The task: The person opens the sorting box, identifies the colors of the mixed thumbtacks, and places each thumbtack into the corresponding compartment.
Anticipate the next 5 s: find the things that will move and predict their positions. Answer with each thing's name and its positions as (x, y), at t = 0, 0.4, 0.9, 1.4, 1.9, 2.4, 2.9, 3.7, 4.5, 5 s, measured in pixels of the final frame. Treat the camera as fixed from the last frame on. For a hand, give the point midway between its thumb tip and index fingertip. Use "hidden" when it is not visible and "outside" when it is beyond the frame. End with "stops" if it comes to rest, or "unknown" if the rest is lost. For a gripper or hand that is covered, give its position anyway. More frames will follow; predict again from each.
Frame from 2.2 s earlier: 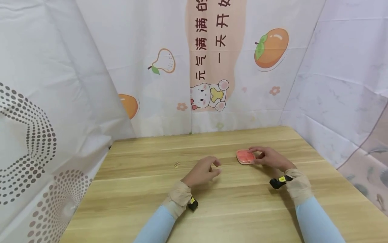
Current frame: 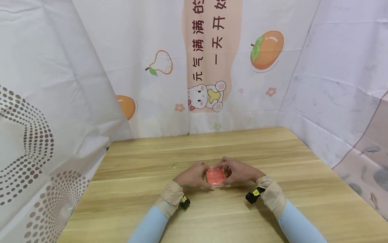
right hand: (221, 179) (221, 179) (223, 180) (225, 179) (226, 177) (226, 176) (226, 174) (226, 170) (226, 165) (225, 163)

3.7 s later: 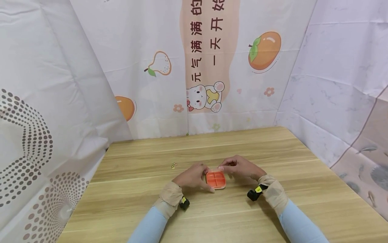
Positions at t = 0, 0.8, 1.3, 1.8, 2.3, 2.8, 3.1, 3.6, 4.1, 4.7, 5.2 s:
left hand: (215, 184) (217, 184) (215, 185) (215, 186) (216, 184) (215, 184) (212, 179) (198, 164) (192, 159) (185, 158) (180, 159)

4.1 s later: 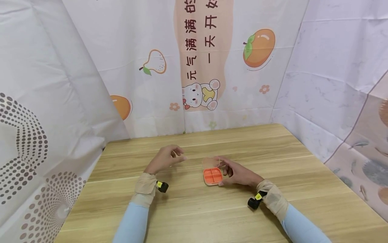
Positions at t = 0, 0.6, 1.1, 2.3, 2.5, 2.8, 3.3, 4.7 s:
left hand: (188, 157) (181, 156) (176, 157) (171, 165) (173, 167) (173, 167) (172, 161) (174, 160)

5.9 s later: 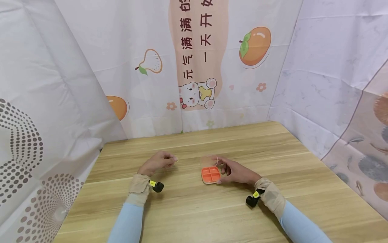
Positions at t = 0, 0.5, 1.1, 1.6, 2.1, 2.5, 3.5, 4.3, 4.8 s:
gold thumbtack: (176, 159) (181, 160) (184, 161) (185, 162) (187, 163) (190, 164) (198, 168) (204, 170) (208, 172)
left hand: (177, 163) (184, 163) (186, 164) (187, 165) (189, 166) (193, 167) (201, 170) (207, 174) (211, 175)

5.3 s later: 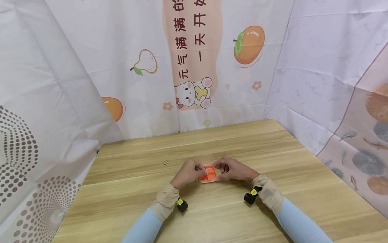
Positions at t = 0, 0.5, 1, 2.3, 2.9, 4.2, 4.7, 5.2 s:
left hand: (209, 174) (212, 175) (212, 176) (198, 171) (186, 165) (167, 160) (166, 164) (167, 164)

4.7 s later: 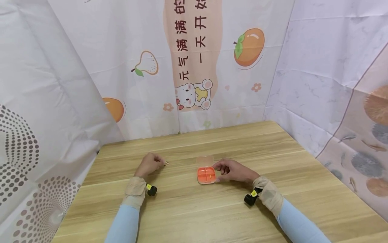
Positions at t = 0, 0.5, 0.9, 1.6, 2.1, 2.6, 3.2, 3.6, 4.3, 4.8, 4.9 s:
dark bronze thumbtack: (165, 164) (165, 164) (164, 163) (163, 154) (168, 157) (174, 161) (177, 162) (179, 163) (183, 164) (185, 165) (186, 166)
left hand: (166, 165) (167, 165) (166, 164) (165, 156) (170, 158) (175, 162) (178, 163) (181, 164) (185, 165) (187, 166) (188, 166)

